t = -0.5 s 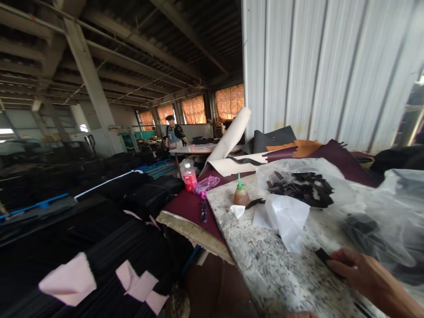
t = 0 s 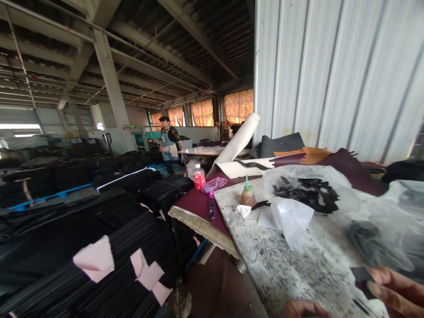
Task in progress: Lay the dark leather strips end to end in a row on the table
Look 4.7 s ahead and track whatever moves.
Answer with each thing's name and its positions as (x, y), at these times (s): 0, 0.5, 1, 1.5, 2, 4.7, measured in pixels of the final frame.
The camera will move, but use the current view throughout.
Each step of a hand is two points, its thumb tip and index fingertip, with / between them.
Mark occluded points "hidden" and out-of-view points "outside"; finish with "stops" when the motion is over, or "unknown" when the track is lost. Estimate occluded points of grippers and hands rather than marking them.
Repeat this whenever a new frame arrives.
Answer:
stack of dark leather strips: hidden outside outside outside outside (409, 296)
dark leather strip: (338, 277) (359, 313) outside outside outside hidden

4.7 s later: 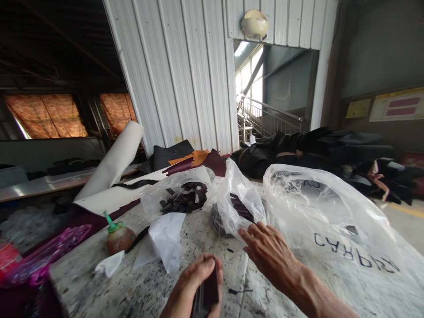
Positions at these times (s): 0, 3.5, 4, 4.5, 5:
large plastic bag with black lettering: (325, 212) (373, 276) (376, 285) (379, 235) (342, 233)
pile of dark leather strips: hidden (368, 249) (372, 259) (392, 296) outside
left hand: (220, 245)/(224, 257) (315, 218)/(306, 215) (324, 212)/(318, 213) (327, 182)/(319, 180) (308, 200)/(302, 197)
right hand: (249, 246)/(239, 238) (403, 277)/(389, 274) unknown

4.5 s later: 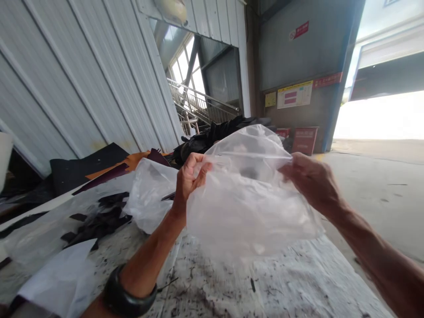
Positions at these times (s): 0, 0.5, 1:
large plastic bag with black lettering: (250, 194) (220, 209) (222, 220)
pile of dark leather strips: (257, 232) (250, 289) (250, 289)
left hand: (208, 167)/(206, 167) (183, 190)/(180, 188) (182, 201)/(175, 200)
right hand: (273, 168)/(279, 177) (260, 195)/(251, 191) (261, 200)/(250, 192)

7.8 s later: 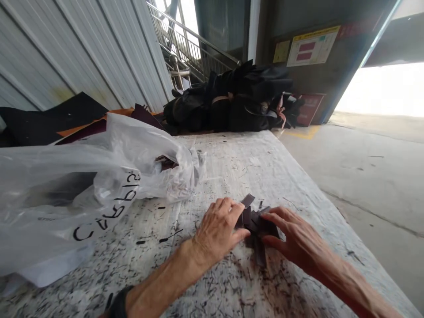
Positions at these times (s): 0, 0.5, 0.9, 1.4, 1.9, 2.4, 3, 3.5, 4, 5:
dark leather strip: hidden (237, 204) (219, 223) (186, 261) outside (127, 261) (144, 233) (146, 222) (145, 224) (144, 227)
dark leather strip: hidden (263, 212) (267, 211) (270, 204) (233, 235) (189, 272) (198, 255) (196, 253) (198, 256) (179, 222)
left hand: (245, 232)/(244, 211) (236, 209)/(241, 208) (222, 217)/(221, 211) (179, 263)/(183, 246) outside/(127, 308) (120, 264)/(130, 249) (136, 229)/(148, 222) (139, 219)/(149, 214) (140, 226)/(153, 220) (134, 242)/(153, 235)
right hand: (267, 236)/(261, 220) (279, 215)/(279, 224) (280, 212)/(281, 226) (282, 213)/(281, 221) unknown

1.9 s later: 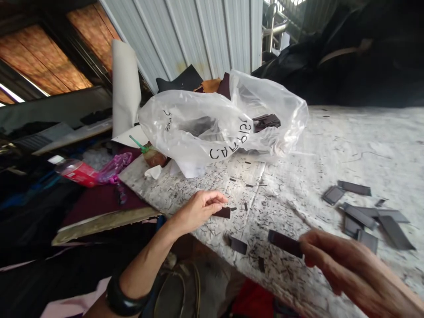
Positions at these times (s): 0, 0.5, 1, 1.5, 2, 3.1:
dark leather strip: (223, 213) (226, 181) (236, 169) (238, 163) stops
dark leather strip: (323, 207) (265, 213) (275, 205) (274, 203) (277, 205) (255, 176)
left hand: (223, 206)/(229, 206) (224, 180)/(227, 175) (232, 164)/(239, 164) (235, 158)/(240, 158) (234, 164)/(243, 163) (231, 172)/(243, 174)

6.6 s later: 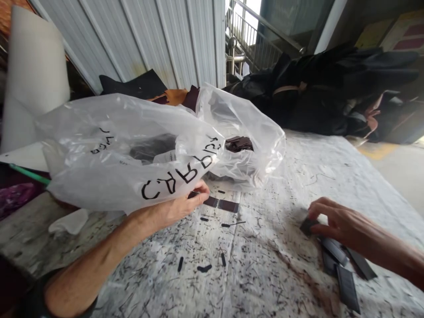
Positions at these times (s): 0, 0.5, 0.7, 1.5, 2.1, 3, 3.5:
dark leather strip: (307, 226) (317, 230) (301, 211) (243, 208) (252, 209) (257, 211) (261, 213)
dark leather strip: hidden hidden hidden hidden (335, 237) (279, 222) (277, 221)
right hand: (312, 223)/(310, 222) (321, 225)/(323, 229) (302, 211)/(304, 218) (255, 210)/(253, 214) (335, 233)/(325, 230) (274, 213)/(271, 220) (272, 210)/(272, 212)

